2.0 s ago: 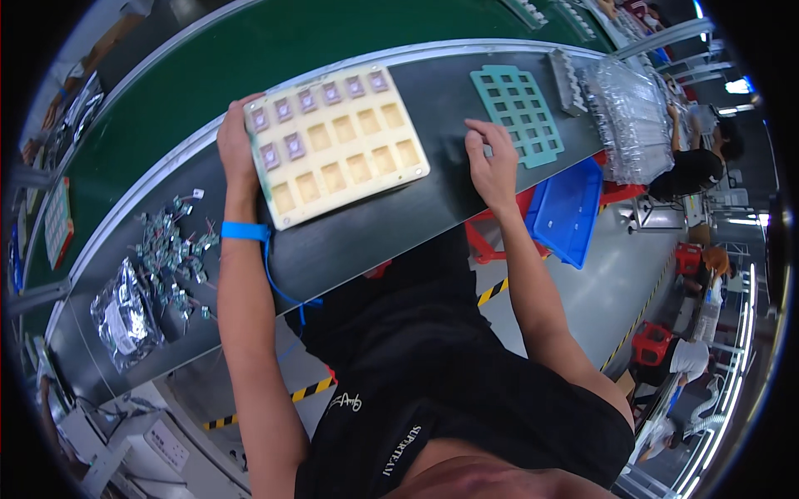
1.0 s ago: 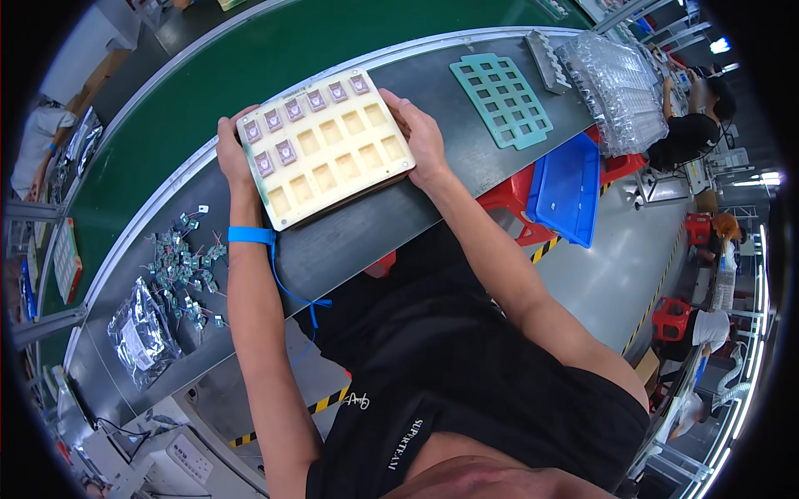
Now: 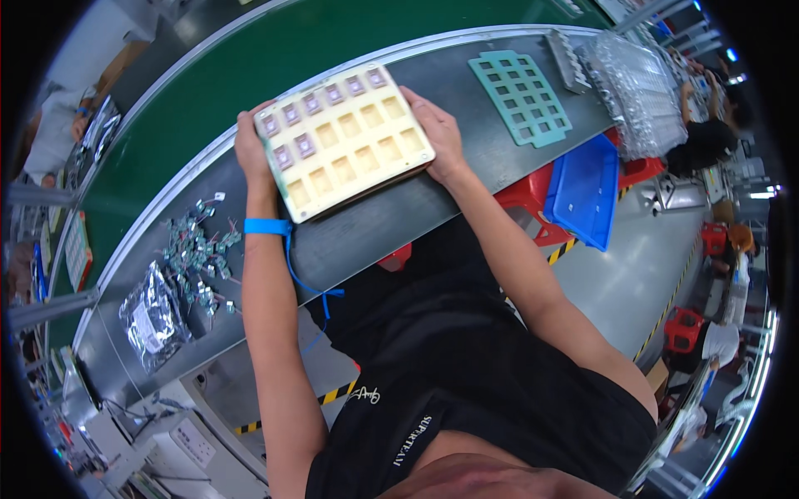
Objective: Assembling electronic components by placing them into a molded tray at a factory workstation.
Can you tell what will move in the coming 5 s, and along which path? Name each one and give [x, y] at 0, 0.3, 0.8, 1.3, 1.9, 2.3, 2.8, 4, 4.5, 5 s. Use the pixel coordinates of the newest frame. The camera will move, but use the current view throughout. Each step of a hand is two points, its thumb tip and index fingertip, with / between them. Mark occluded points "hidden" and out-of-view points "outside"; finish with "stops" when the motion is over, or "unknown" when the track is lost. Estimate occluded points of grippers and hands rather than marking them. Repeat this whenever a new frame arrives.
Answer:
stack of teal grid trays: hidden hidden hidden hidden hidden outside [481, 11] [516, 91] stops
grey fixture rack with parts: [568, 6] [568, 6] [568, 6] [568, 6] [568, 6] [568, 6] [568, 6] [568, 6] [568, 6] outside
left hand: [241, 114]/[274, 102] [241, 117]/[270, 104] [251, 136]/[260, 126] [215, 178]/[249, 163] [223, 175]/[253, 165] [241, 164]/[257, 163] [248, 119]/[272, 116] [249, 112]/[271, 106] [241, 161]/[246, 157] [224, 162]/[239, 157]
right hand: [414, 101]/[398, 91] [410, 103]/[391, 93] [420, 23]/[421, 28] outside outside outside [528, 27]/[520, 15] [528, 141]/[538, 123] [535, 21]/[548, 17] [517, 8]/[536, 8]

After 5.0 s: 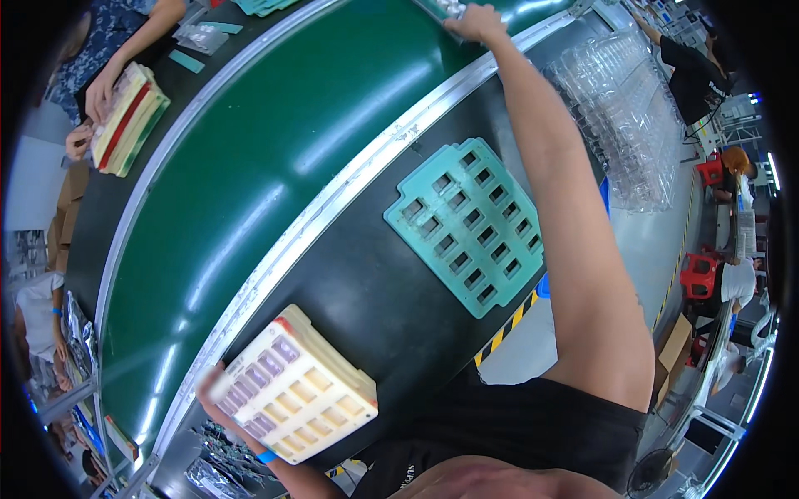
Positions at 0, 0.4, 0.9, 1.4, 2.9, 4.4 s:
grey fixture rack with parts: [442, 10] [393, 88] [405, 358] [408, 347] [399, 340] [399, 340]
empty grey fixture rack: [534, 110] [534, 110] [534, 110] [534, 110] [534, 110] [475, 9]
thin teal strips: hidden hidden [395, 338] [394, 338] [519, 179] outside
left hand: [205, 385]/[215, 380] [214, 365]/[218, 352] [265, 488]/[261, 460] [412, 365]/[394, 344] [341, 460]/[328, 450] [264, 441]/[263, 432]
right hand: [447, 26]/[472, 14] [406, 104]/[433, 91] [429, 371]/[441, 326] [438, 348]/[428, 326] [538, 225]/[548, 206] [501, 22]/outside

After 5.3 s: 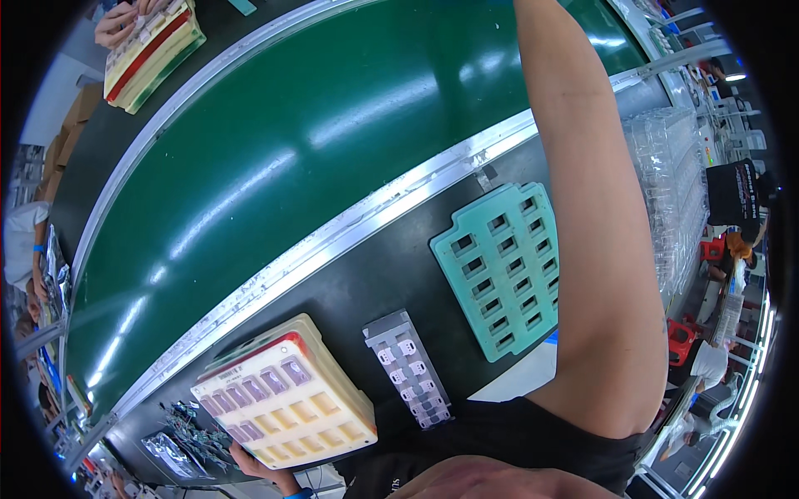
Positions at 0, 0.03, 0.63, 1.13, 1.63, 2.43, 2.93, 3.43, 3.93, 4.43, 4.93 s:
left hand: [252, 436]/[245, 436] [252, 436]/[246, 436] [258, 434]/[241, 431] [245, 423]/[244, 415] [255, 486]/[256, 489] outside [233, 399]/[232, 389] [237, 396]/[236, 383] [234, 396]/[234, 383] [236, 394]/[234, 381] [243, 395]/[239, 384]
right hand: outside outside outside [536, 12]/outside [496, 329]/[495, 299] [485, 320]/[483, 296] [483, 319]/[480, 296] [477, 328]/[471, 308] [471, 334]/[468, 315] [474, 337]/[470, 318] [485, 317]/[481, 296]

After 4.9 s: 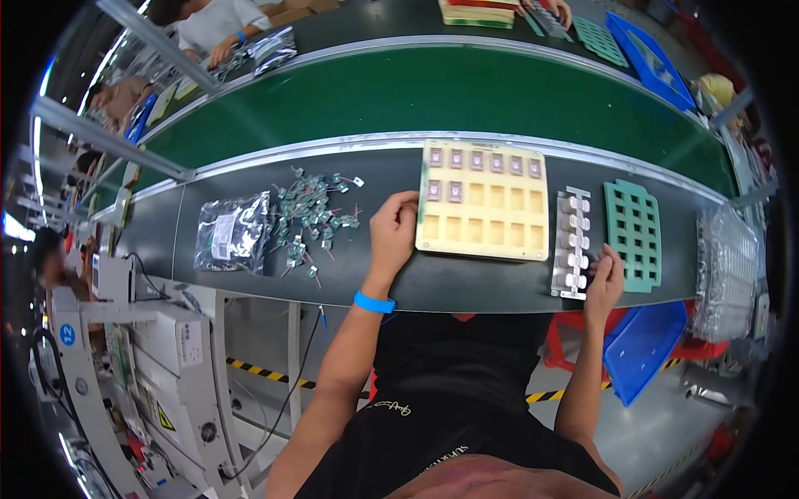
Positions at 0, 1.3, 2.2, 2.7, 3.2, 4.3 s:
left hand: [408, 206]/[416, 195] [396, 204]/[404, 197] [409, 202]/[409, 185] [415, 203]/[415, 184] [415, 240]/[424, 225] [564, 195]/[557, 188]
right hand: [605, 258]/[604, 246] [598, 254]/[596, 245] outside unknown

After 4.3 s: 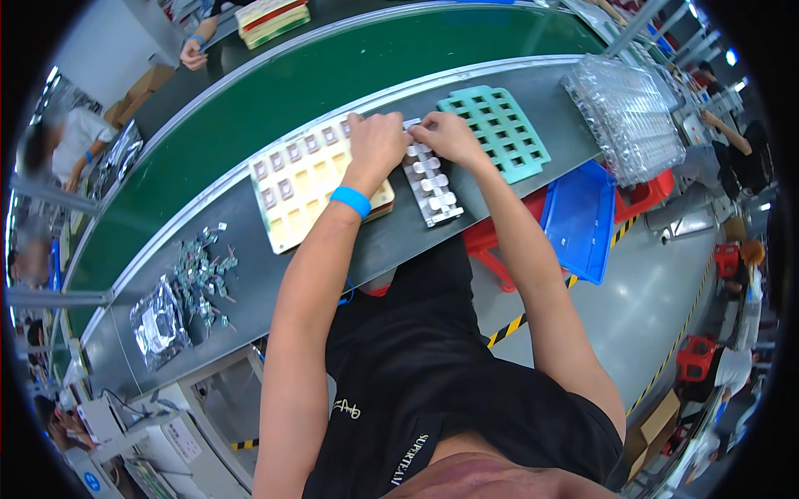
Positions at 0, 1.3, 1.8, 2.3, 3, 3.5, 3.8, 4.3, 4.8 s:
small lilac plastic housing: [407, 127] hidden [307, 164] hidden hidden hidden hidden [302, 179] [302, 179]
small lilac plastic housing: [419, 127] [325, 167] hidden hidden hidden hidden hidden [320, 170] [320, 170]
small lilac plastic housing: hidden hidden hidden [415, 151] hidden hidden hidden [339, 160] [339, 160]
small lilac plastic housing: hidden hidden hidden [428, 147] [360, 145] [361, 151] stops
left hand: [404, 135]/[396, 133] [301, 167]/[299, 163] [318, 153]/[316, 148] [416, 151]/[400, 148] [341, 145]/[341, 145] [339, 147]/[334, 146] [338, 142]/[330, 143] [432, 163]/[413, 163] [419, 166]/[410, 162]
right hand: [410, 131]/[422, 131] [321, 155]/[326, 152] [317, 155]/[320, 151] [424, 144]/[428, 146] [360, 144]/[363, 137] [358, 144]/[361, 137] [417, 136]/[417, 133] [429, 164]/[430, 161] [433, 136]/[441, 125]

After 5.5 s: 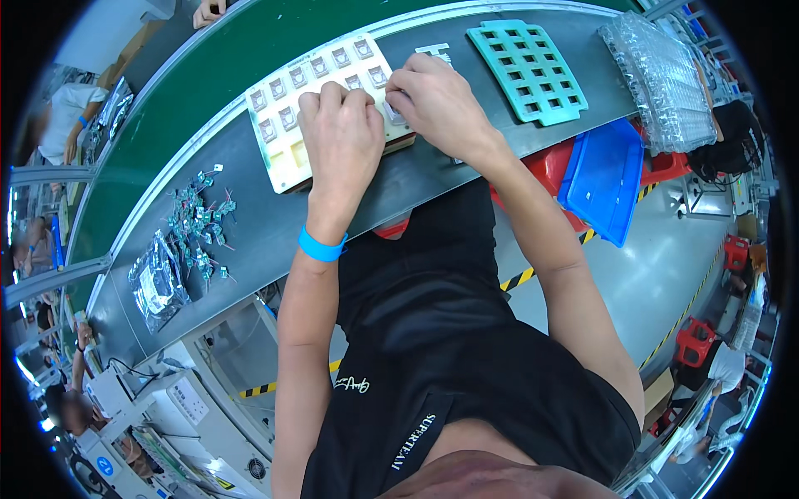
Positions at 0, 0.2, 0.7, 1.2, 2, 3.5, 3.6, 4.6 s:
small lilac plastic housing: hidden hidden hidden hidden [481, 130] [349, 134] stops
left hand: [367, 107]/[368, 103] [365, 107]/[366, 103] [367, 106]/[373, 97] [424, 152]/[434, 143] [470, 120]/[452, 114] [454, 150]/[454, 134] [453, 149]/[453, 132] [428, 162]/[420, 149]
right hand: [392, 93]/[396, 87] [394, 98]/[392, 90] [396, 115]/[393, 95] [389, 115]/[385, 98] [473, 110]/[472, 112] [349, 114]/[343, 108] [349, 114]/[346, 108] [454, 85]/[459, 81]

